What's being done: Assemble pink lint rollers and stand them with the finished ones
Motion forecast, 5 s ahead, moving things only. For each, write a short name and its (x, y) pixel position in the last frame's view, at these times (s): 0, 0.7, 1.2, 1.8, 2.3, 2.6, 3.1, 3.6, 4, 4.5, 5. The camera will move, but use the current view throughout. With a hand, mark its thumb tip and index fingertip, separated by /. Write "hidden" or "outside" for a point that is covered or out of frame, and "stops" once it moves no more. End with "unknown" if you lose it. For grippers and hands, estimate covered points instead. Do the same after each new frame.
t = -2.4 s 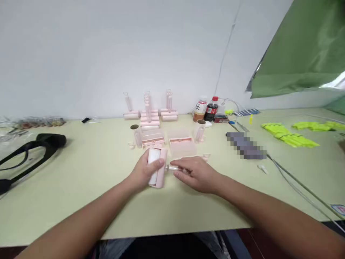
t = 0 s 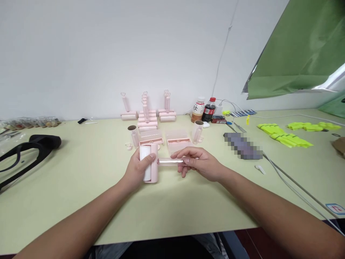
pink lint roller with clear handle: (150, 163) (151, 163) (151, 164) (150, 165) (150, 165) (150, 165) (150, 163) (153, 165) (166, 136) (173, 129) (167, 142)
translucent roller cover: (180, 147) (180, 147) (180, 147) (180, 147) (180, 147) (180, 147) (180, 147) (180, 147) (180, 147) (162, 158) (142, 153)
left hand: (166, 152)/(163, 150) (167, 153)/(164, 150) (167, 154)/(163, 151) (167, 154)/(163, 150) (167, 155)/(162, 151) (167, 154)/(162, 150) (166, 152)/(164, 150) (168, 156)/(165, 152) (151, 145)/(157, 147) (170, 164)/(165, 148) (162, 152)/(161, 142)
right hand: (193, 160)/(187, 159) (195, 156)/(190, 159) (195, 156)/(191, 162) (193, 157)/(190, 163) (192, 157)/(189, 163) (190, 158)/(189, 161) (191, 157)/(187, 161) (186, 174)/(180, 165) (191, 155)/(196, 156) (190, 151)/(190, 150) (189, 160)/(194, 159)

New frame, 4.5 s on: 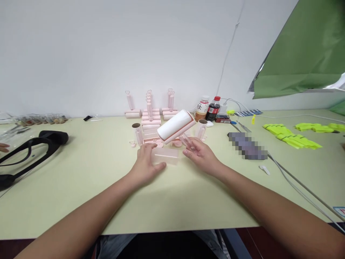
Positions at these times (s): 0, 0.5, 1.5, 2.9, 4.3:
pink lint roller with clear handle: (177, 127) (171, 140) (161, 146) (150, 146) (139, 146)
small pink hanging-loop cap: hidden hidden hidden (189, 150) (184, 161)
translucent roller cover: (166, 155) (148, 149) (152, 141) (143, 144) (130, 143)
left hand: (173, 161)/(168, 146) (166, 150)/(165, 140) (161, 147)/(157, 135) (165, 147)/(160, 139) (183, 167)/(191, 154)
right hand: (194, 150)/(194, 148) (193, 158)/(197, 157) (189, 162)/(192, 162) (202, 142)/(201, 156) (196, 159)/(187, 172)

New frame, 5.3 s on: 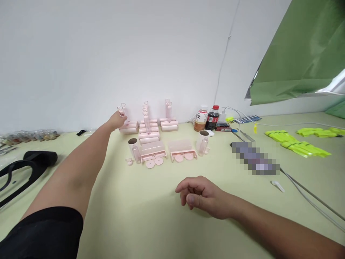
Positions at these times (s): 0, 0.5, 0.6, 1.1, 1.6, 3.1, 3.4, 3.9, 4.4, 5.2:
white adhesive roll: (134, 147) (134, 147) (134, 147) (134, 147) (127, 146) (188, 177) (185, 180) (186, 181) (185, 179) (194, 178)
pink round end disc: (159, 160) (159, 160) (159, 160) (159, 160) (159, 160) (165, 174) (166, 172) (175, 179) (176, 174) hidden
pink round end disc: (150, 163) (150, 163) (150, 163) (150, 163) (150, 163) (150, 163) (150, 163) (150, 163) (150, 163) (156, 172)
left hand: (137, 120)/(135, 118) (138, 115)/(126, 111) (137, 108)/(123, 103) (129, 134)/(137, 119) (138, 144)/(137, 144) (175, 176)/(179, 170) (180, 169)/(181, 163) (187, 179)/(188, 171) (187, 187)/(178, 157) (172, 173)/(171, 168)
right hand: (196, 199)/(187, 195) (188, 201)/(184, 199) (187, 200)/(184, 199) (187, 192)/(185, 191) (186, 191)/(185, 190) (191, 179)/(189, 166) (191, 187)/(186, 167) (192, 193)/(185, 174) (192, 189)/(185, 171) (200, 165)/(203, 159)

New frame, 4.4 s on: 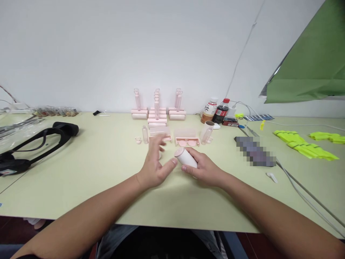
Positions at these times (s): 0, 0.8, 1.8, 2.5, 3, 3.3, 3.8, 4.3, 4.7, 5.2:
white adhesive roll: (187, 158) (194, 159) (188, 148) (191, 143) (189, 143) (189, 144) (189, 145) (189, 149) (185, 153) (179, 161)
pink round end disc: (179, 152) hidden (204, 149) hidden hidden hidden hidden hidden hidden hidden
pink round end disc: (160, 156) (161, 151) (174, 145) (176, 141) (174, 141) (173, 142) (173, 142) (177, 154) (175, 159) (170, 171)
pink roller frame: (161, 139) (161, 139) (161, 139) (161, 139) (159, 140) (159, 139) (160, 142) (162, 153) (164, 154) (170, 156)
left hand: (188, 163)/(183, 137) (175, 153)/(174, 150) (182, 152)/(170, 130) (170, 153)/(168, 139) (164, 149)/(164, 141) (164, 150)/(162, 139) (166, 150)/(162, 149) (175, 152)/(167, 152) (174, 154)/(177, 150) (179, 148)/(183, 152)
right hand: (191, 166)/(187, 152) (201, 148)/(205, 145) (206, 144)/(203, 143) (207, 144)/(207, 140) (206, 143)/(206, 139) (206, 143)/(205, 139) (206, 143)/(205, 140) (207, 141)/(205, 142) (203, 142)/(200, 145) (194, 149)/(192, 150)

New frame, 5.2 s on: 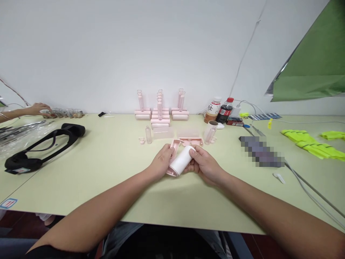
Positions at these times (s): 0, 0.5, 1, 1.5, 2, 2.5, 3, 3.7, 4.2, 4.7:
white adhesive roll: (182, 160) (183, 162) (186, 167) (185, 181) (184, 184) (183, 189) (181, 188) (180, 168) (181, 162) (191, 153)
pink round end disc: (173, 170) hidden hidden hidden hidden hidden hidden (174, 158) (170, 153) hidden
pink roller frame: (173, 155) (175, 157) (180, 160) (180, 174) (179, 181) (175, 188) (174, 186) (173, 170) (174, 166) (183, 154)
left hand: (182, 147)/(186, 151) (185, 148)/(183, 157) (193, 160)/(193, 154) (199, 181)/(205, 163) (197, 175)/(205, 163) (195, 169)/(198, 167) (194, 169)/(199, 169) (181, 150)/(189, 157) (169, 138)/(173, 137) (161, 134)/(158, 130)
right hand: (198, 149)/(195, 149) (197, 153)/(194, 147) (206, 149)/(186, 155) (198, 162)/(189, 181) (200, 164)/(184, 185) (198, 162)/(184, 193) (195, 164)/(179, 188) (185, 182)/(188, 173) (188, 172)/(189, 163) (196, 154)/(195, 153)

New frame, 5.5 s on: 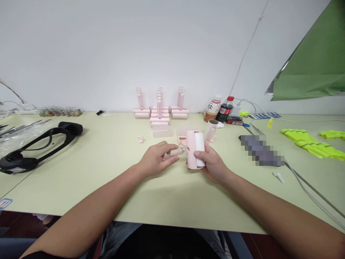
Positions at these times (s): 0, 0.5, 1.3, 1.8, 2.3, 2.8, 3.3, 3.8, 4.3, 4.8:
white adhesive roll: (199, 149) (196, 151) (193, 155) (192, 155) (193, 156) (195, 152) (213, 155) (218, 151) (221, 150) (225, 149)
pink roller frame: (191, 150) (188, 152) (185, 156) (185, 156) (185, 158) (187, 155) (203, 159) (207, 156) (210, 153) (214, 153)
clear tube handle: (175, 152) (175, 154) (173, 157) (173, 157) (172, 158) (173, 155) (186, 160) (188, 157) (191, 152) (193, 152)
small pink hanging-loop cap: (141, 140) (141, 140) (141, 140) (141, 140) (141, 140) (141, 140) (141, 140) (154, 146) (167, 153) (176, 153)
left hand: (187, 157)/(189, 148) (185, 157)/(187, 149) (184, 160)/(186, 153) (185, 161)/(187, 154) (187, 162)/(189, 154) (190, 159)/(185, 149) (197, 165)/(203, 157) (155, 144)/(154, 136) (180, 149)/(177, 153) (188, 154)/(188, 155)
right hand: (203, 151)/(200, 143) (199, 153)/(197, 142) (195, 156)/(196, 149) (195, 156)/(196, 148) (196, 157)/(196, 150) (203, 147)/(197, 149) (193, 163)/(189, 163) (198, 154)/(193, 152) (201, 150)/(196, 148) (203, 151)/(197, 149)

